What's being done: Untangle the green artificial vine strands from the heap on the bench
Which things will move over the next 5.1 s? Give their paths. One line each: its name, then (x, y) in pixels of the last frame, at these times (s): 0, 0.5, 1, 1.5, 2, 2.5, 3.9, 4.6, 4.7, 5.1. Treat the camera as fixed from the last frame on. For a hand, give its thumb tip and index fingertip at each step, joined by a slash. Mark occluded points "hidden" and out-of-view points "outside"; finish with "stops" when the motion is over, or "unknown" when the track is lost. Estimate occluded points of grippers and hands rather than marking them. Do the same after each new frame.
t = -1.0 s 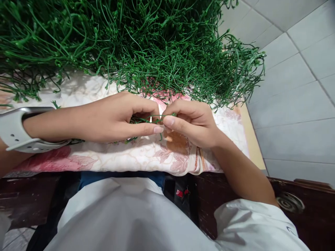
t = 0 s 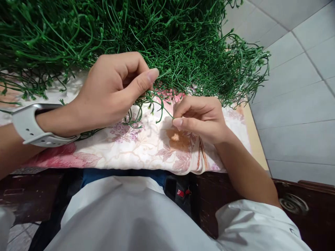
bunch of green artificial vine strands: (140, 106) (138, 110) (141, 122) (139, 123) (141, 115) (150, 121) (129, 129) (130, 131) (132, 130) (138, 127)
green artificial vine strand: hidden hidden hidden hidden hidden (182, 95) (217, 80) hidden hidden hidden
left hand: (159, 74)/(145, 93) (164, 79)/(147, 95) (170, 103)/(156, 106) (173, 113)/(155, 115) (168, 116)/(160, 109) (174, 108)/(156, 109) (175, 107)/(153, 106) (175, 116)/(159, 108) (175, 117)/(161, 109) (175, 117)/(167, 108)
right hand: (171, 124)/(180, 128) (174, 123)/(176, 131) (158, 132)/(161, 131) (172, 119)/(177, 123) (188, 94)/(180, 110) (164, 114)/(167, 114) (203, 98)/(218, 107) (221, 67)/(229, 67) (205, 78)/(203, 89) (156, 117)/(162, 111)

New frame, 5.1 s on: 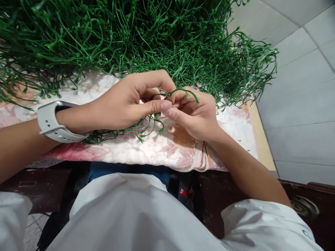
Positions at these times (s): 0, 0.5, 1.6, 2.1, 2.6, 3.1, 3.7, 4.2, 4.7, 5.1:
bunch of green artificial vine strands: (144, 122) (150, 121) (159, 125) (154, 148) (142, 131) (137, 113) (146, 118) (141, 119) (171, 93) (171, 98)
green artificial vine strand: hidden hidden hidden (188, 121) (253, 61) hidden hidden hidden hidden hidden
left hand: (180, 112)/(172, 105) (179, 118)/(169, 106) (154, 124)/(164, 129) (158, 150)/(162, 157) (180, 125)/(166, 108) (173, 90)/(159, 82) (179, 112)/(164, 87) (179, 111)/(171, 93) (194, 95)/(177, 88) (194, 100)/(174, 95)
right hand: (161, 113)/(167, 108) (169, 111)/(169, 113) (169, 123)/(171, 128) (174, 156)/(180, 156) (236, 56)/(235, 83) (228, 52)/(230, 73) (160, 110)/(171, 106) (173, 103)/(172, 114) (181, 93)/(186, 101) (171, 100)/(180, 103)

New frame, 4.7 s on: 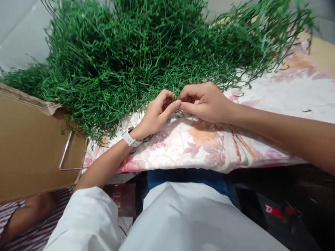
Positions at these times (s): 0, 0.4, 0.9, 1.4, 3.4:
bunch of green artificial vine strands: (170, 108) (173, 111) (170, 121) (168, 121) (165, 125)
left hand: (185, 103)/(175, 101) (185, 107)/(175, 107) (184, 111)/(173, 116) (186, 109)/(172, 109) (184, 114)/(176, 112)
right hand: (177, 104)/(186, 107) (175, 111)/(184, 109) (180, 117)/(187, 117) (173, 120)/(185, 115) unknown

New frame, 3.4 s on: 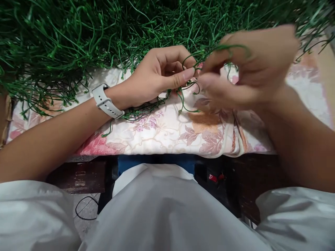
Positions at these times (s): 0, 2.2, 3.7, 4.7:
bunch of green artificial vine strands: (165, 98) (164, 93) (164, 103) (158, 106)
left hand: (206, 83)/(187, 78) (195, 64)/(181, 66) (209, 91)/(184, 85) (202, 98)/(185, 87)

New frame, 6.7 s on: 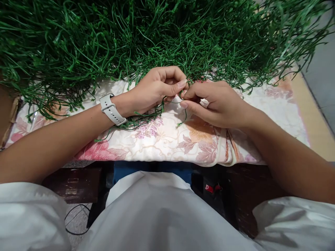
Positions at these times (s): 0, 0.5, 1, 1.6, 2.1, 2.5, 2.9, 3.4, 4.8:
bunch of green artificial vine strands: (160, 108) (157, 108) (157, 111) (157, 110) (159, 108) (166, 108) (169, 107) (175, 113) (139, 136)
green artificial vine strand: hidden hidden hidden (206, 77) (225, 67) outside hidden hidden hidden
green artificial vine strand: hidden hidden hidden hidden hidden hidden (214, 36) (224, 80) (264, 151)
left hand: (196, 88)/(182, 89) (191, 83)/(181, 82) (188, 82)/(185, 88) (204, 92)/(187, 95) (211, 81)/(193, 98) (193, 97)/(189, 93) (192, 92)/(189, 82) (204, 98)/(180, 90) (175, 154)/(145, 137)
right hand: (181, 105)/(190, 109) (191, 115)/(203, 118) outside/(222, 58) (187, 99)/(197, 97) (224, 60)/(227, 89) outside/(277, 43) (212, 63)/(203, 74) (186, 98)/(192, 91) (221, 154)/(231, 147)

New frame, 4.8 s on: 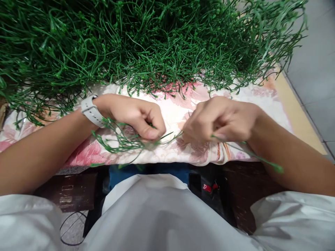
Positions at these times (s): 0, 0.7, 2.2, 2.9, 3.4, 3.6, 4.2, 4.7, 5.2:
bunch of green artificial vine strands: (128, 139) (146, 124) (154, 128) (154, 131) (143, 133) (148, 133) (154, 134) (157, 133) (157, 133)
green artificial vine strand: hidden hidden hidden hidden (188, 144) (230, 91) hidden hidden hidden
left hand: (163, 156)/(136, 140) (180, 115)/(158, 117) (176, 111)/(164, 121) (176, 119)/(154, 123) (170, 130)/(155, 134) (174, 122)/(163, 132) (171, 125)/(169, 126) (172, 122)/(172, 125) (174, 124)/(168, 124)
right hand: (207, 154)/(218, 147) (185, 85)/(192, 82) (170, 117)/(180, 121) (172, 124)/(193, 123) (187, 140)/(201, 140) (222, 65)/(229, 79) (198, 57)/(203, 57) (178, 109)/(183, 111) (172, 125)/(182, 125)

